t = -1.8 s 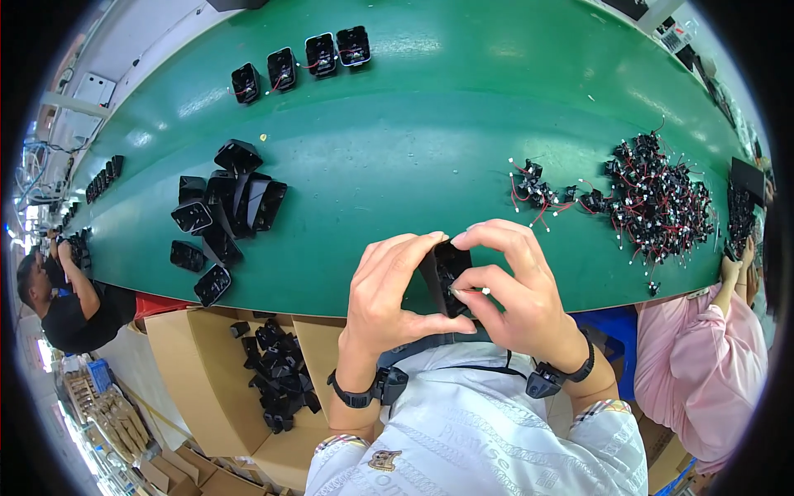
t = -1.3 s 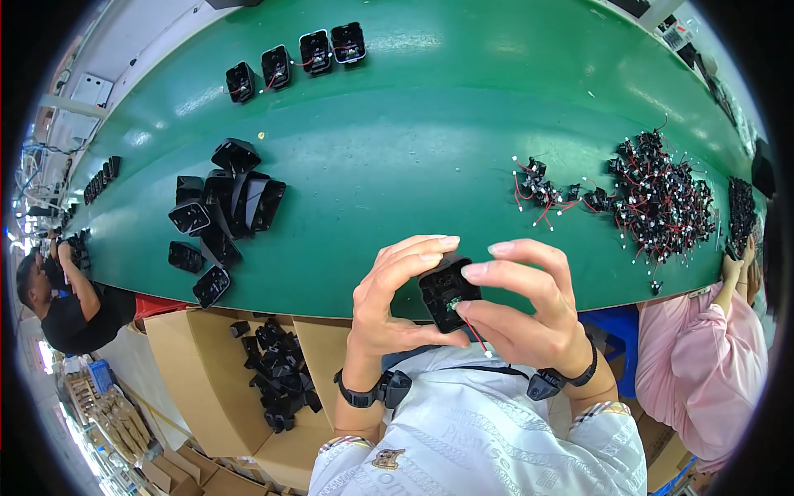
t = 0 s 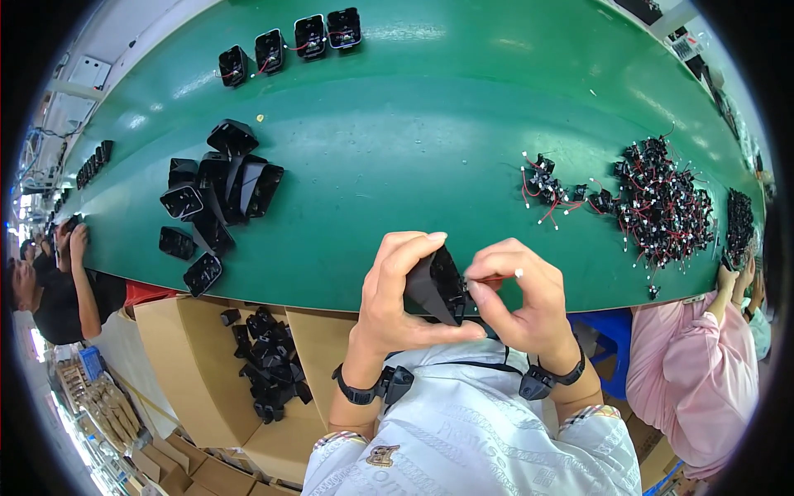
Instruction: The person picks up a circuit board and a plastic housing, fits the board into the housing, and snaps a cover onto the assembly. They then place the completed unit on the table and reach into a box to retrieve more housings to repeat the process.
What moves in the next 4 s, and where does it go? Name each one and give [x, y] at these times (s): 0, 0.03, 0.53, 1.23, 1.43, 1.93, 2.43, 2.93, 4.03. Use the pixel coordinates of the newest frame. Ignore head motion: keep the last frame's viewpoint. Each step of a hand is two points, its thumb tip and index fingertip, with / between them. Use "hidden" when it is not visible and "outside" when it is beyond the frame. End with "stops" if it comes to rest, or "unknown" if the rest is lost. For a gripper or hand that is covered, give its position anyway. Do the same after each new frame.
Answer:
black plastic housing: [435, 286] [435, 287] [456, 295] [443, 293] [453, 291] [442, 283] [449, 273] [441, 284] [436, 294]
small circuit board with red wire: [465, 286] [465, 288] [463, 325] [459, 312] [455, 306] [454, 300] [457, 295] [442, 303] [472, 292]
left hand: [484, 326]/[440, 235] [483, 328]/[437, 234] [442, 364]/[470, 248] [455, 374]/[452, 244] [464, 373]/[459, 241] [456, 368]/[446, 234] [462, 356]/[448, 228] [438, 362]/[445, 234] [475, 291]/[420, 260]
right hand: [482, 282]/[486, 275] [480, 286]/[479, 277] [473, 329]/[469, 321] [464, 323]/[470, 309] [458, 313]/[466, 300] [455, 304]/[470, 298] [458, 297]/[467, 295] [461, 312]/[455, 297] [476, 295]/[486, 295]

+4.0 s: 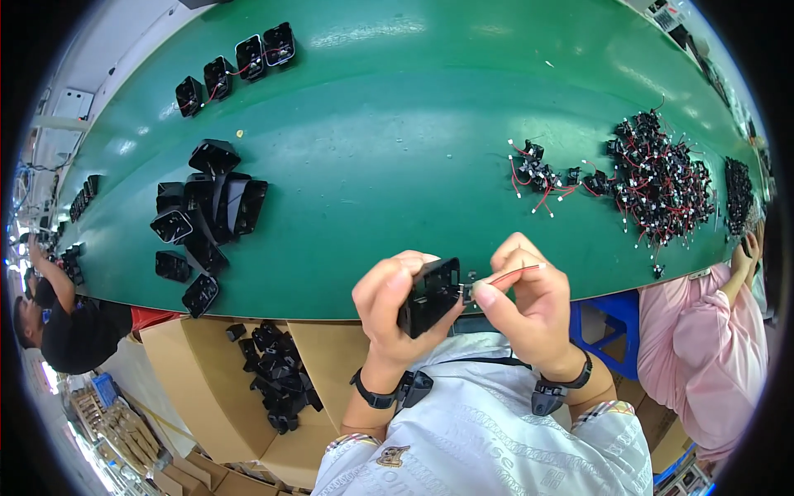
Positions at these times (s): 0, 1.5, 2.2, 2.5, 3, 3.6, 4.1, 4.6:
black plastic housing: [431, 296] [437, 287] [435, 277] [427, 300] [414, 295] [425, 255] [447, 268] [339, 67]
small circuit board with red wire: [468, 291] [448, 302] [441, 303] [438, 303] [414, 306] hidden hidden hidden
left hand: [472, 289]/[409, 264] [465, 327]/[467, 222] [430, 260]/[437, 219] [409, 307]/[436, 236] [380, 318]/[416, 234] [437, 238]/[425, 206] [461, 223]/[434, 245] [351, 229]/[340, 224]
right hand: [472, 294]/[483, 293] [462, 323]/[461, 299] [479, 305]/[465, 280] [465, 326]/[449, 307] [440, 309]/[438, 310] [460, 307]/[459, 281] [500, 263]/[496, 273] [363, 103]/[372, 71]

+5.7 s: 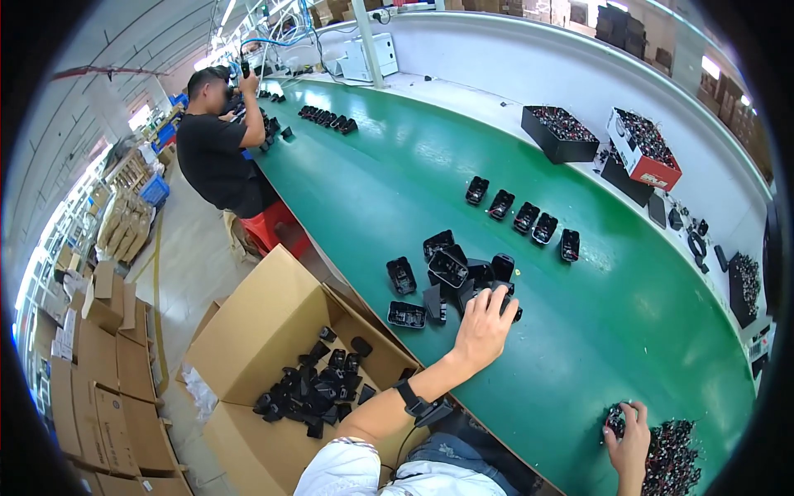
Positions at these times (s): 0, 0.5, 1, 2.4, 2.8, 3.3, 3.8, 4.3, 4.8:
black plastic housing: [504, 306] [568, 344] [595, 365] [594, 383] [595, 375] [604, 385] stops
small circuit board with red wire: hidden hidden hidden [611, 383] [612, 381] [604, 388] [606, 390] [618, 396] [629, 399]
bunch of wired circuit boards: [614, 423] [626, 386] [630, 391] stops
left hand: [502, 321]/[512, 299] [568, 345]/[573, 329] [609, 364]/[608, 361] [600, 384]/[611, 371] [593, 400]/[616, 356] [589, 409]/[623, 356] [585, 405]/[619, 361] [592, 411]/[619, 367] [594, 409]/[617, 361]
right hand: [608, 434]/[626, 409] [624, 386]/[636, 368] [642, 383]/[648, 371] [609, 393]/[615, 386] [615, 393]/[619, 385] [604, 399]/[618, 391] [607, 395]/[616, 383] [621, 400]/[626, 403] [641, 396]/[640, 402]

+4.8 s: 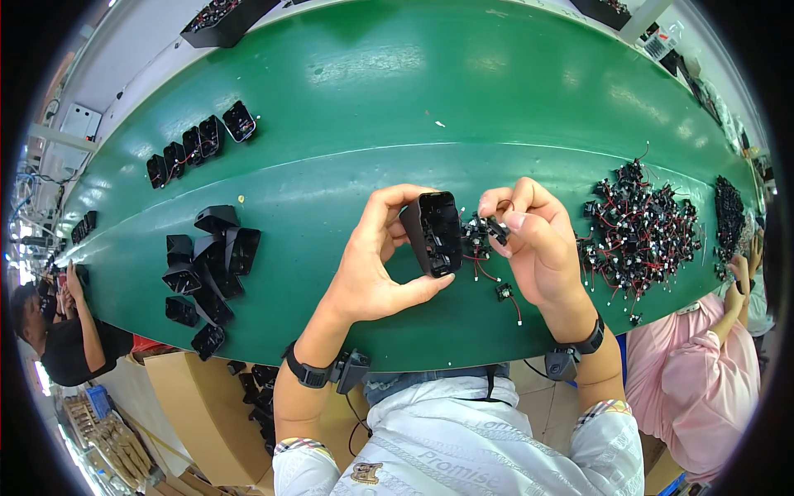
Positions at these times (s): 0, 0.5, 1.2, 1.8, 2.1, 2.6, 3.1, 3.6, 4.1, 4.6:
black plastic housing: [433, 233] [432, 235] [434, 242] [442, 250] [444, 249] [442, 237] [426, 235] [426, 258] [404, 236] [358, 261]
small circuit board with red wire: [496, 229] [447, 237] [434, 247] [448, 272] [442, 269] [442, 249] hidden hidden hidden hidden
left hand: [448, 278]/[428, 192] [447, 283]/[427, 192] [445, 292]/[427, 193] [448, 303]/[436, 202] [449, 301]/[437, 205] [457, 281]/[437, 194] [455, 272]/[428, 190] [452, 286]/[449, 206] [453, 245]/[433, 175] [417, 271]/[374, 188]
right hand: [513, 213]/[521, 219] [461, 246]/[462, 230] [458, 267]/[453, 250] [457, 275]/[462, 267] [449, 273]/[456, 265] [457, 256]/[453, 246] [449, 247]/[446, 243] [459, 263]/[457, 252] [464, 244]/[453, 226] [451, 255]/[440, 226]

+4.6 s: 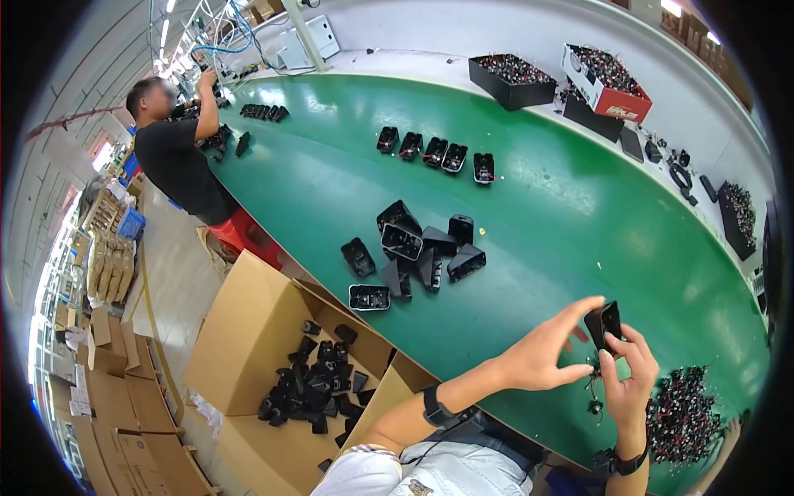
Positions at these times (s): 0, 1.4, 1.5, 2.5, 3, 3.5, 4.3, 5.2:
black plastic housing: [604, 327] [554, 381] [555, 380] [584, 275] [527, 190] [514, 190] stops
black plastic housing: [466, 263] [466, 263] [466, 263] [466, 263] [466, 263] [471, 265] [508, 343] [525, 358]
small circuit board with red wire: hidden hidden hidden hidden hidden hidden [601, 346] [607, 378]
left hand: [586, 358]/[597, 299] [527, 377]/[544, 345] [532, 375]/[545, 345] [528, 343]/[523, 326] [504, 348]/[505, 342] [480, 297]/[480, 278] [500, 338]/[506, 328] [512, 382]/[539, 336]
right hand: [599, 362]/[606, 341] [528, 414]/[546, 390] [529, 413]/[547, 389] [572, 300]/[585, 285] [523, 208]/[533, 199] [621, 330]/[627, 299] [606, 349]/[613, 338] [611, 383]/[617, 377]

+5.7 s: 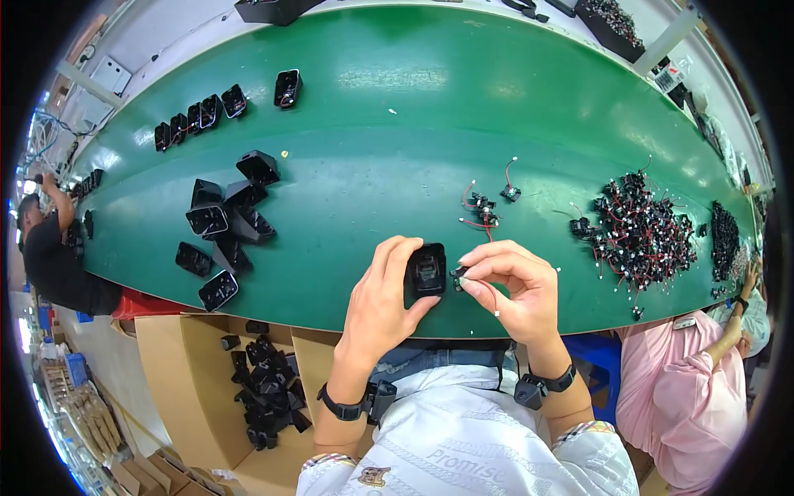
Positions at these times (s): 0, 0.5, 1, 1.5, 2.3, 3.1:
black plastic housing: [426, 274] [437, 284] [433, 286] [443, 284] [452, 290] [473, 275]
small circuit board with red wire: [460, 275] [466, 291] [471, 299] [455, 310] [451, 305] hidden
left hand: [426, 300]/[419, 237] [454, 319]/[426, 244] [452, 323]/[411, 242] [461, 308]/[431, 257] [465, 319]/[445, 254] [484, 298]/[463, 239]
right hand: [466, 287]/[469, 273] [471, 295]/[470, 279] [477, 305]/[478, 291] [459, 315]/[468, 309] [452, 314]/[459, 303] [503, 291]/[487, 304]

